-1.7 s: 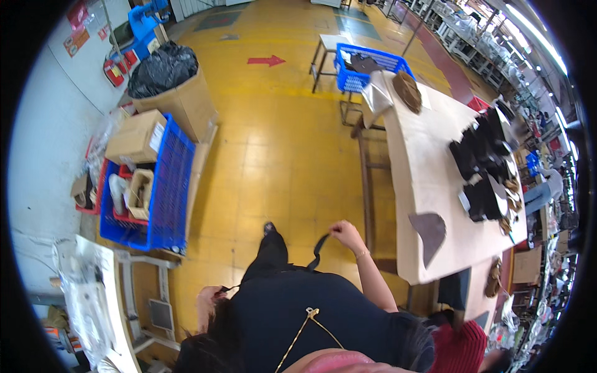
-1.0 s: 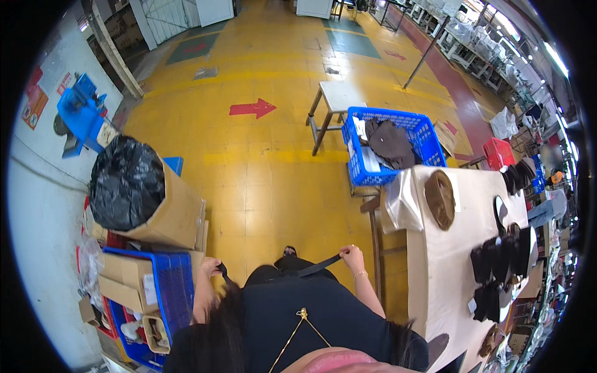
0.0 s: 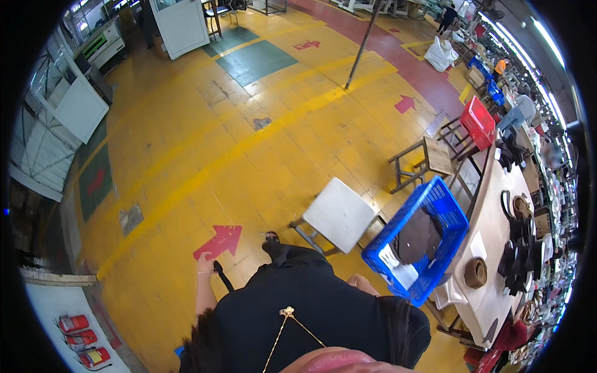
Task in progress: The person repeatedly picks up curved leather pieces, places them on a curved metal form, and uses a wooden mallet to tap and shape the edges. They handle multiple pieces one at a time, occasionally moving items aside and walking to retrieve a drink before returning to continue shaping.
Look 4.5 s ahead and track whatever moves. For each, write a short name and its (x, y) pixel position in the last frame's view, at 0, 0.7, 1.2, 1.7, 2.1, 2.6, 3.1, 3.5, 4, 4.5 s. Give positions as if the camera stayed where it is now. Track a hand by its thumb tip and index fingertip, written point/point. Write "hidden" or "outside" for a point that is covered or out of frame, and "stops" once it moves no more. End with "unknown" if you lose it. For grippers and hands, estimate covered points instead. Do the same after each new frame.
left hand: (212, 259)/(210, 251) (196, 150)/(199, 152) (208, 88)/(209, 86) (215, 63)/(215, 63) (225, 34)/(225, 34) (220, 31)/(221, 32) (217, 22)/(217, 23) (226, 21)/(227, 22) (231, 8)/(233, 9) (234, 8)/(237, 9)
right hand: (343, 284)/(346, 286) (270, 138)/(271, 141) (285, 104)/(287, 106) (267, 45)/(268, 47) (275, 44)/(276, 46) (255, 11)/(256, 12) (225, 3)/(224, 5) outside/(195, 0) (176, 9)/(172, 8) (178, 3)/(173, 0)

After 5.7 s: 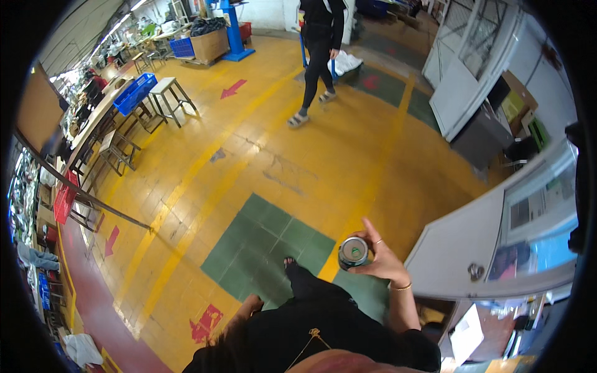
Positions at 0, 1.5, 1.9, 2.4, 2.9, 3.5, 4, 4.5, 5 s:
green drink can: (354, 253) (335, 54) (339, 34) (326, 25) (287, 15) (237, 13) (206, 18) (178, 23) (159, 30)
left hand: (264, 302)/(260, 304) (286, 135)/(283, 138) (309, 84)/(308, 87) (308, 70)/(304, 74) (279, 63)/(278, 66) (239, 53)/(240, 56) (198, 49)/(198, 51) (179, 56)/(178, 59) (156, 54)/(155, 56)
right hand: (350, 271)/(363, 216) (336, 67)/(334, 51) (340, 44)/(335, 33) (329, 31)/(319, 25) (290, 19)/(281, 16) (240, 16)/(232, 14) (208, 20)/(203, 19) (181, 26)/(176, 24) (160, 32)/(157, 30)

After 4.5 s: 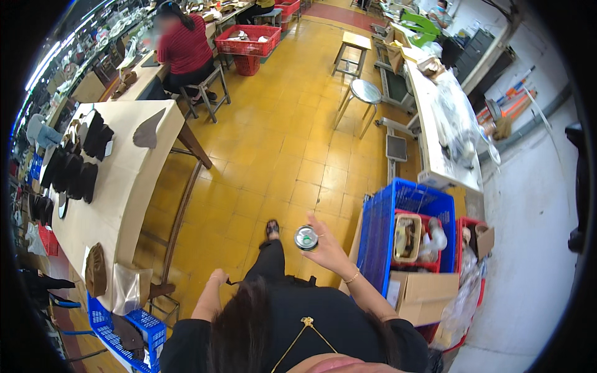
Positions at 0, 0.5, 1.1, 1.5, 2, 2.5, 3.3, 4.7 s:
green drink can: (306, 238) (308, 69) (316, 14) (323, 2) outside outside outside outside
left hand: (230, 277)/(224, 278) (270, 134)/(264, 134) (262, 72)/(262, 75) (304, 43)/(303, 44) (290, 28)/(288, 30) (317, 17)/(314, 18) (313, 6)/(312, 7) outside
right hand: (303, 254)/(309, 212) (302, 100)/(311, 76) (313, 29)/(313, 17) (320, 15)/(321, 8) (323, 1)/outside outside outside outside

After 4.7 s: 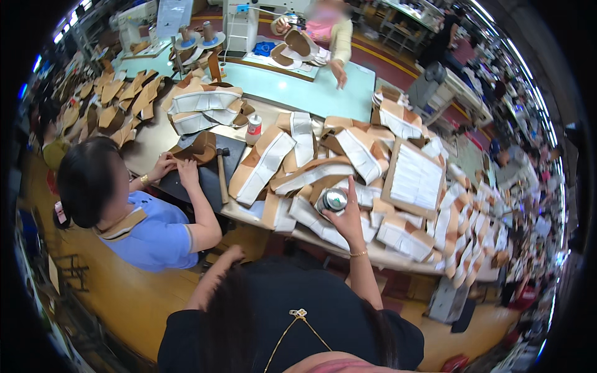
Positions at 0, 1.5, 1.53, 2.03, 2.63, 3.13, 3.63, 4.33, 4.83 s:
green drink can: (332, 201) (347, 43) (347, 43) (347, 43) hidden hidden hidden hidden hidden
left hand: (243, 260)/(244, 256) (274, 257)/(271, 254) (274, 256)/(271, 253) (273, 245)/(272, 249) (272, 240)/(278, 240) (288, 263)/(285, 266) (291, 324)/(288, 317) outside outside
right hand: (323, 212)/(352, 176) (278, 247)/(271, 237) (280, 241)/(273, 231) (270, 245)/(271, 240) (271, 236)/(276, 235) (291, 257)/(290, 262) (300, 323)/(292, 322) outside outside

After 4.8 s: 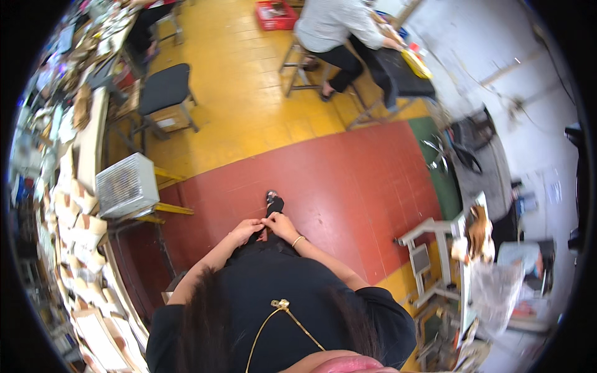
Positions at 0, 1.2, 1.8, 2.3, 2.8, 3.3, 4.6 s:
curved metal form on wooden stand: hidden (128, 85) (128, 85) (128, 85) (143, 86) (145, 86) (130, 84)
left hand: (262, 224)/(265, 226) (196, 115)/(195, 123) (175, 105)/(177, 113) (156, 108)/(158, 114) (162, 96)/(160, 105) (167, 101)/(166, 108) (157, 99)/(156, 104)
right hand: (262, 218)/(269, 222) (236, 76)/(244, 76) (215, 67)/(221, 63) (171, 59)/(176, 56) (175, 84)/(170, 86) (174, 84)/(172, 88) (156, 83)/(151, 86)

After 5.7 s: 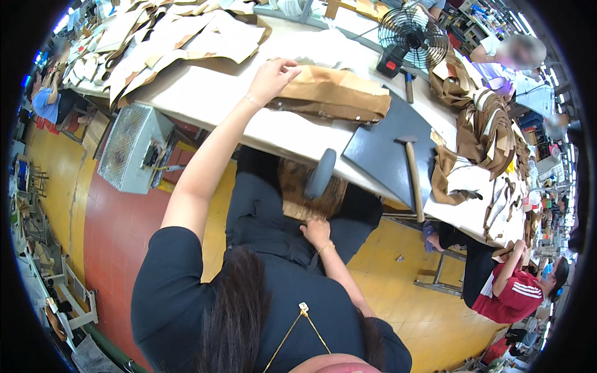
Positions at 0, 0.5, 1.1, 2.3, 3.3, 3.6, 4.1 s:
small white fabric piece: hidden (320, 52) (276, 35) hidden hidden hidden hidden
single brown leather piece: hidden hidden hidden hidden (517, 194) (545, 192) hidden
stack of white-lined brown leather pieces: (459, 177) (459, 177) (459, 177) (459, 177) (456, 180) (465, 178) (385, 163)
left hand: (299, 72)/(293, 67) (323, 59)/(312, 56) (256, 32)/(270, 35) (170, 36)/(157, 26) (429, 182)/(441, 165) (459, 170)/(459, 163) (400, 160)/(388, 161)
right hand: (301, 228)/(308, 224) (298, 232)/(303, 226) (303, 232)/(307, 227) (357, 223)/(352, 215) (537, 198)/(537, 200) (557, 172)/(559, 169) (436, 179)/(442, 175)

